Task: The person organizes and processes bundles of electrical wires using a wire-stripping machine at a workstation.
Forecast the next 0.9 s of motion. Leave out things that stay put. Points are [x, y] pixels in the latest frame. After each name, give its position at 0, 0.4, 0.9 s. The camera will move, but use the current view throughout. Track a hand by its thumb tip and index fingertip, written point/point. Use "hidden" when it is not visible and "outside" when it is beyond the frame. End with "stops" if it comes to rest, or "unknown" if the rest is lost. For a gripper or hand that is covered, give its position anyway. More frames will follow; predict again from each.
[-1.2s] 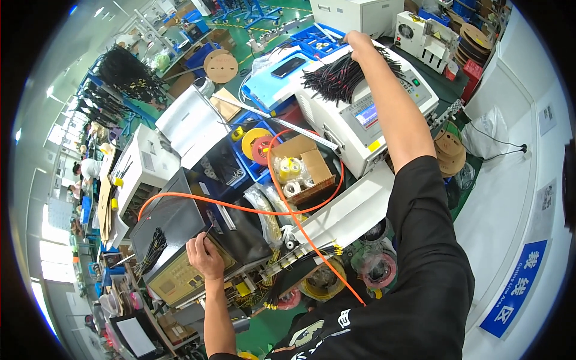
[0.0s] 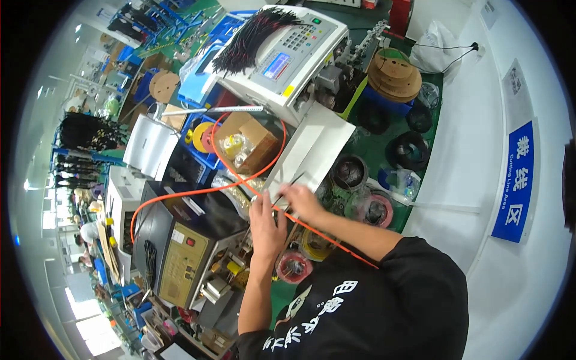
small thin metal tool: [276, 203] [296, 249] hidden
left hand: [272, 211]/[266, 195] [292, 252]/[294, 244] [314, 333]/[312, 333]
right hand: [279, 187]/[276, 198] [318, 145]/[324, 156] [335, 194]/[343, 191]

